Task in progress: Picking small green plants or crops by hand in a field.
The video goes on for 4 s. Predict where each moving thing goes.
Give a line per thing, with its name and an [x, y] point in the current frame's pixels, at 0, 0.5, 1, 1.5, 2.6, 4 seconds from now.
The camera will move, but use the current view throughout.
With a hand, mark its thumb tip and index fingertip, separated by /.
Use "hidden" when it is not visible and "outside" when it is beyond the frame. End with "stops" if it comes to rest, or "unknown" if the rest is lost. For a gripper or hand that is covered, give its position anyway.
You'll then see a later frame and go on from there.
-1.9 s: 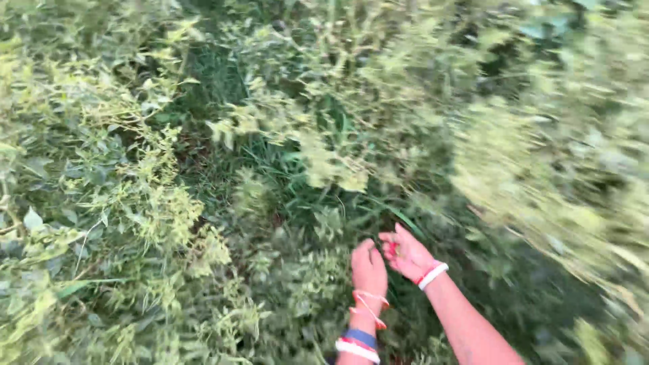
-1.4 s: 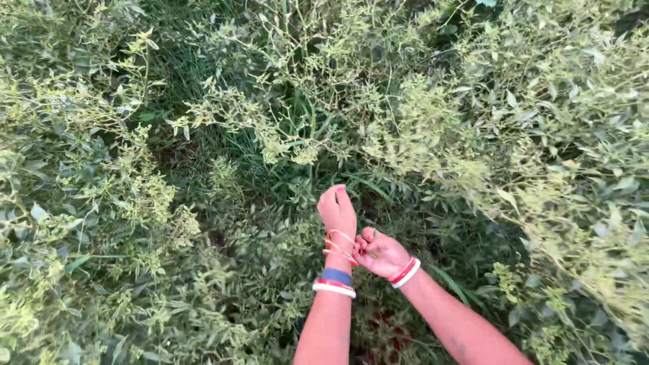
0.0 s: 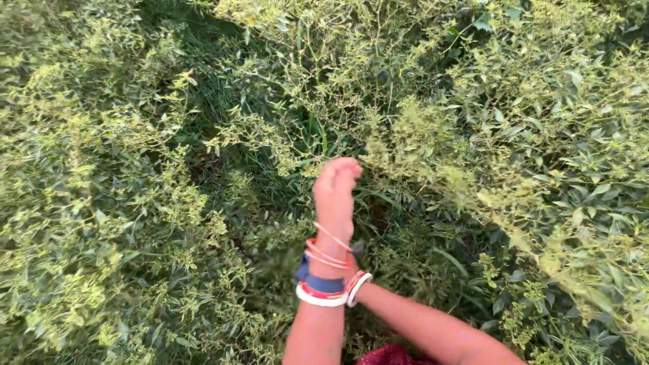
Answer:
blue cloth bag: [303, 270] [314, 241] [294, 258] [295, 253] [286, 255] [284, 231]
left hand: [349, 171]/[355, 166] [305, 173]/[310, 169] [353, 200]/[358, 197] [345, 203]/[350, 200] [375, 210]/[374, 195] [355, 225]/[356, 193]
right hand: [324, 256]/[327, 241] [318, 249]/[316, 248] [308, 260]/[305, 258] [312, 268]/[308, 267] [418, 216]/[422, 200] [378, 226]/[366, 180]

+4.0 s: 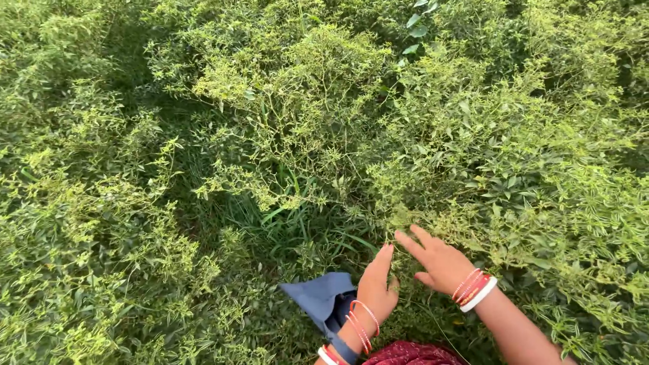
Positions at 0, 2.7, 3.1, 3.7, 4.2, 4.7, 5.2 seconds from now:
blue cloth bag: [321, 298] [370, 301] [346, 310] [369, 268] [352, 278] [375, 288] [378, 280]
left hand: [394, 280]/[391, 247] [393, 325]/[395, 299] [466, 236]/[454, 212] [524, 262]/[518, 258] [489, 271]/[489, 271] [509, 279]/[515, 265] [488, 299]/[500, 261]
right hand: [418, 278]/[399, 232] [461, 201]/[465, 196] [505, 241]/[516, 237] [479, 316]/[477, 311] [534, 253]/[580, 212] [525, 306]/[535, 261] [526, 297]/[516, 262]

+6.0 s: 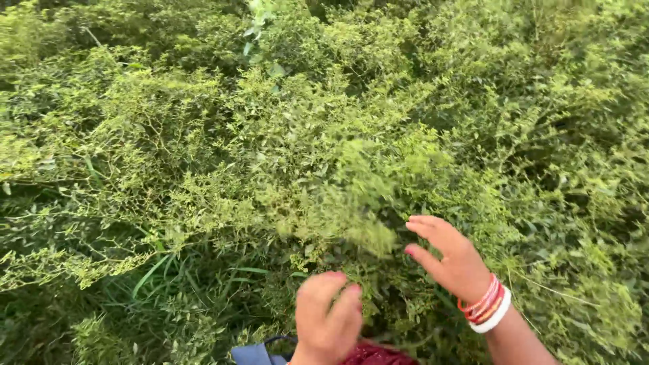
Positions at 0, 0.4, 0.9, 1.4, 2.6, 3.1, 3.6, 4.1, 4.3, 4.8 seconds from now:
blue cloth bag: [256, 355] [259, 335] [311, 342] [258, 343] [274, 334] outside outside outside stops
left hand: [354, 299]/[355, 287] [343, 244]/[336, 217] [312, 251]/[297, 221] [318, 260]/[312, 229] [358, 226]/[357, 224] [299, 265]/[278, 263] [288, 261]/[275, 240] [308, 271]/[295, 258] [299, 272]/[291, 263] [294, 276]/[287, 267]
right hand: [414, 245]/[411, 227] [407, 247]/[398, 234] [455, 251]/[469, 207] [386, 275]/[371, 265] [376, 298]/[360, 280] [405, 224]/[411, 193] [340, 269]/[318, 231] [334, 314]/[303, 291] [337, 307]/[308, 286] [368, 211]/[364, 197]

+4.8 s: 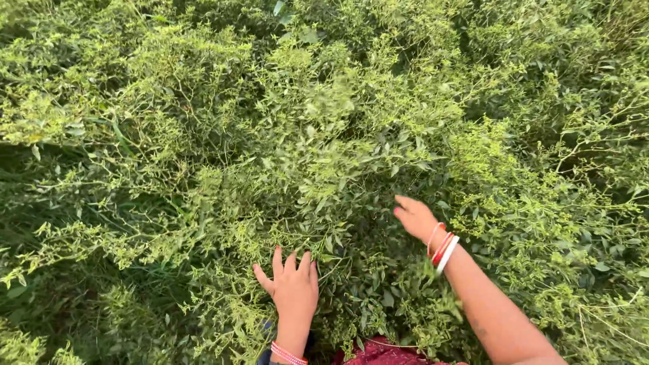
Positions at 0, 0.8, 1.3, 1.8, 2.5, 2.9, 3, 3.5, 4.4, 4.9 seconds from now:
blue cloth bag: [266, 355] [277, 337] [283, 325] hidden hidden hidden hidden [266, 364] hidden hidden
left hand: [312, 265]/[307, 255] [321, 264]/[313, 242] [398, 254]/[391, 240] [324, 256]/[314, 231] [318, 258]/[310, 234] [317, 258]/[302, 234] [315, 254]/[301, 232] [312, 256]/[289, 231] [314, 259]/[303, 231] [312, 261]/[300, 233]
right hand: [395, 210]/[393, 195] [341, 298]/[332, 263] [340, 294]/[332, 274] [355, 204]/[360, 187] [290, 276]/[276, 232] [303, 274]/[276, 238] [298, 276]/[280, 230] [384, 169]/[403, 134] [348, 260]/[339, 247] [346, 258]/[347, 247]

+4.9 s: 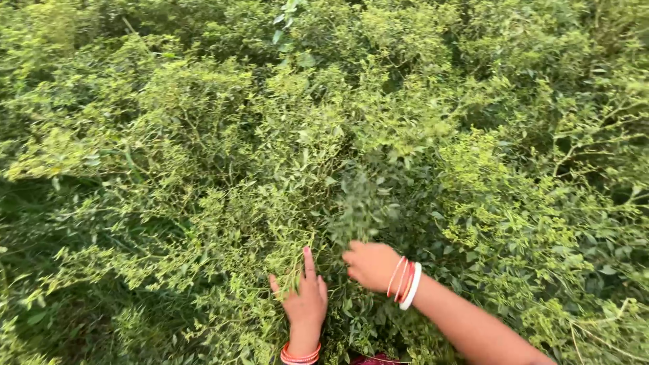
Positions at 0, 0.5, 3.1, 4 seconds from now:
right hand: [352, 273]/[353, 262] [422, 112]/[435, 105] [338, 231]/[345, 217] outside

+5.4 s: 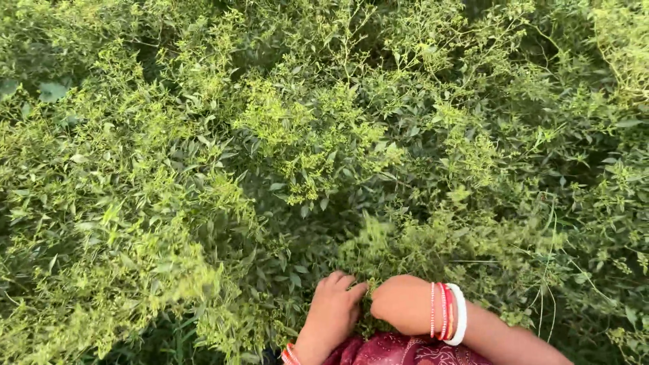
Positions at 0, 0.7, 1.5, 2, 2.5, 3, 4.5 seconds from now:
left hand: [356, 306]/[366, 285] [322, 317]/[327, 291] [239, 357]/[217, 346] [240, 353]/[192, 331] [290, 354]/[281, 332] [247, 356]/[235, 340] [249, 357]/[245, 349]
right hand: [393, 319]/[391, 319] [363, 288]/[363, 280] [329, 279]/[323, 279] [318, 271]/[307, 270] [263, 296]/[244, 269] [232, 293]/[210, 277] outside/[212, 355]

